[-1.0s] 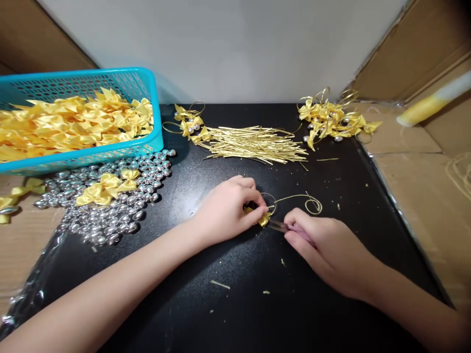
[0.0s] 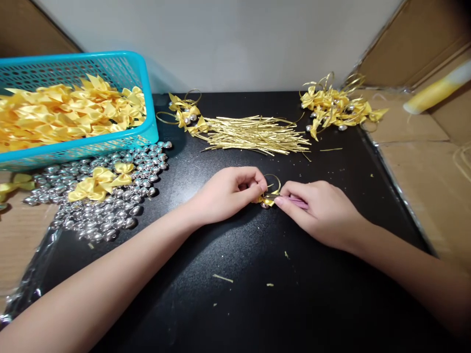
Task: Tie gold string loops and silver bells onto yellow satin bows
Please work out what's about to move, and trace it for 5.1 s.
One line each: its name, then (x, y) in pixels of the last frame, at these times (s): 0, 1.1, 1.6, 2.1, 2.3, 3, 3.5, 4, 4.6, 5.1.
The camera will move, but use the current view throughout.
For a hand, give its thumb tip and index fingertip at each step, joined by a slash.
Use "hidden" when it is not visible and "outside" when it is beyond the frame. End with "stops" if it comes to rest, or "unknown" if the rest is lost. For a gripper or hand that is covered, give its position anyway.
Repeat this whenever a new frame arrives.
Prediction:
pink thread snips: (293, 201) (292, 195) (320, 166) (362, 164) stops
yellow satin bow with bell and gold loop: (267, 199) (267, 200) (265, 198) (270, 197) (273, 199) (287, 195) (285, 200) (284, 209) stops
left hand: (265, 189)/(263, 195) (268, 187)/(266, 194) (248, 178)/(242, 176) (263, 200)/(264, 202) (272, 206)/(272, 206) (265, 206)/(270, 207) (276, 216)/(274, 219) (296, 228)/(266, 217) (294, 213)/(269, 212) (292, 213)/(261, 209)
right hand: (277, 200)/(288, 210) (278, 198)/(289, 208) (309, 171)/(310, 168) (280, 203)/(279, 190) (284, 202)/(285, 202) (299, 209)/(319, 213) (290, 210)/(298, 217) (299, 223)/(291, 216) (305, 214)/(301, 222) (311, 213)/(306, 219)

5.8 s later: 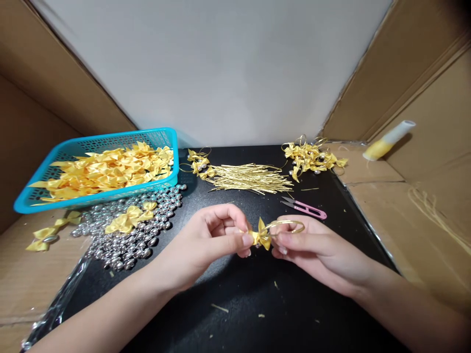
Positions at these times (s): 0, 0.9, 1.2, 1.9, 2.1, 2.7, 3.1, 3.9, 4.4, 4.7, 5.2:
yellow satin bow with bell and gold loop: (261, 236) (265, 237) (263, 237) (265, 242) (268, 244) (265, 242) (265, 233) (260, 223) (265, 231) (268, 223) (264, 224)
left hand: (260, 244)/(242, 240) (261, 234)/(253, 236) (258, 233)/(258, 234) (261, 240)/(261, 246) (260, 241)/(264, 242) (255, 237)/(257, 241) (257, 224)/(255, 234) (241, 217)/(241, 225) (252, 235)/(255, 242) (257, 241)/(255, 227) (255, 228)/(257, 228)
right hand: (275, 240)/(281, 242) (271, 230)/(277, 248) (270, 232)/(281, 250) (267, 239)/(274, 257) (268, 237)/(275, 252) (268, 235)/(277, 251) (273, 224)/(283, 241) (279, 222)/(287, 238) (277, 242)/(273, 247) (281, 239)/(272, 241) (277, 237)/(272, 243)

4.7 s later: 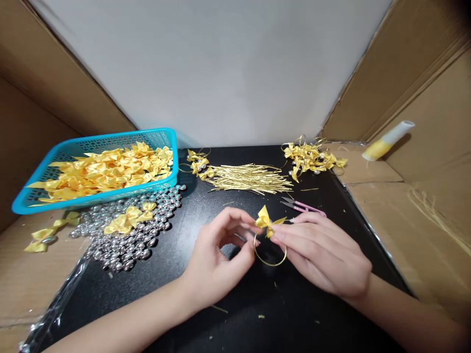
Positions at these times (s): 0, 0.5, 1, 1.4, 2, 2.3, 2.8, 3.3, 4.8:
yellow satin bow with bell and gold loop: (267, 224) (263, 225) (263, 223) (262, 224) (265, 230) (265, 233) (263, 230) (263, 232) (261, 253)
left hand: (257, 242)/(254, 228) (255, 229)/(256, 229) (251, 226)/(251, 225) (254, 224)/(251, 223) (259, 229)/(255, 233) (260, 230)/(256, 232) (260, 239)/(257, 238) (259, 243)/(258, 241) (252, 242)/(257, 249)
right hand: (280, 240)/(271, 242) (277, 238)/(272, 243) (273, 245)/(270, 254) (271, 245)/(267, 248) (276, 226)/(277, 237) (275, 227)/(277, 238) (269, 238)/(271, 242) (268, 236)/(272, 248) (268, 254)/(261, 251)

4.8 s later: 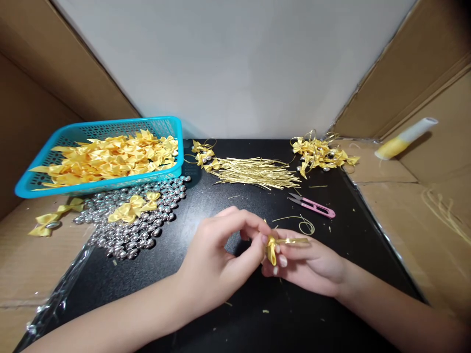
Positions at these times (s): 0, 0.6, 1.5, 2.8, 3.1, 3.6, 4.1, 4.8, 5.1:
yellow satin bow with bell and gold loop: (272, 249) (266, 239) (266, 230) (267, 224) (270, 225) (266, 231) (224, 147) (216, 150) (216, 150)
left hand: (262, 237)/(268, 245) (261, 227)/(265, 231) (255, 213)/(249, 225) (267, 219)/(260, 231) (267, 225)/(261, 231) (269, 240)/(268, 214) (223, 145)/(225, 144) (244, 185)/(247, 159) (257, 179)/(254, 158)
right hand: (279, 250)/(270, 247) (277, 239)/(274, 243) (278, 240)/(295, 251) (271, 221)/(273, 221) (266, 231)/(269, 226) (281, 235)/(271, 243) (278, 227)/(269, 230) (272, 228)/(265, 233) (274, 228)/(267, 234)

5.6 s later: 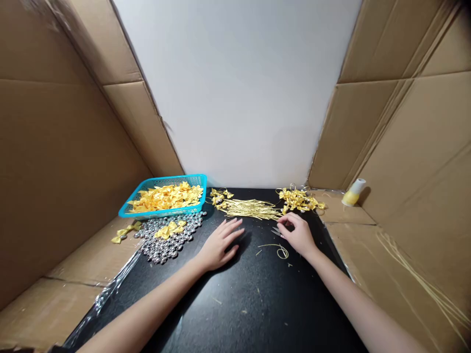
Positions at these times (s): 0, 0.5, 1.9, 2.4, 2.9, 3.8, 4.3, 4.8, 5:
short gold string piece: hidden hidden (245, 201) (239, 200) (238, 202) (238, 237) (231, 246) (252, 237) (251, 237)
left hand: (235, 245)/(245, 231) (232, 255)/(239, 252) (254, 187)/(252, 195) (235, 170)/(231, 177) (242, 183)/(237, 188) (231, 202)/(241, 212) (233, 218)/(241, 223) (252, 240)/(251, 244) (249, 240)/(248, 246)
right hand: (279, 224)/(278, 227) (283, 230)/(285, 235) (179, 347)/(189, 283) (270, 283)/(270, 253) outside/(226, 298) (231, 217)/(233, 219) (250, 217)/(251, 220) (256, 234)/(254, 233) (251, 240)/(250, 237)

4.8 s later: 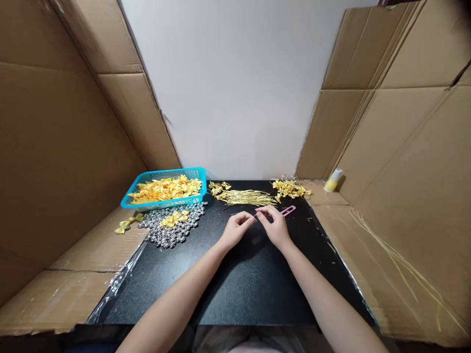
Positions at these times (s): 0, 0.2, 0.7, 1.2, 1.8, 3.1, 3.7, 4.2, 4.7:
left hand: (255, 219)/(254, 223) (253, 219)/(251, 225) (253, 223)/(250, 230) (250, 219)/(249, 227) (249, 218)/(247, 225) (247, 216)/(247, 222) (246, 215)/(247, 223) (251, 220)/(252, 228) (253, 222)/(254, 229)
right hand: (258, 213)/(256, 213) (254, 219)/(253, 218) (251, 221)/(253, 225) (254, 218)/(254, 222) (253, 221)/(254, 225) (248, 223)/(246, 213) (251, 221)/(250, 216) (252, 221)/(251, 217) (254, 220)/(254, 218)

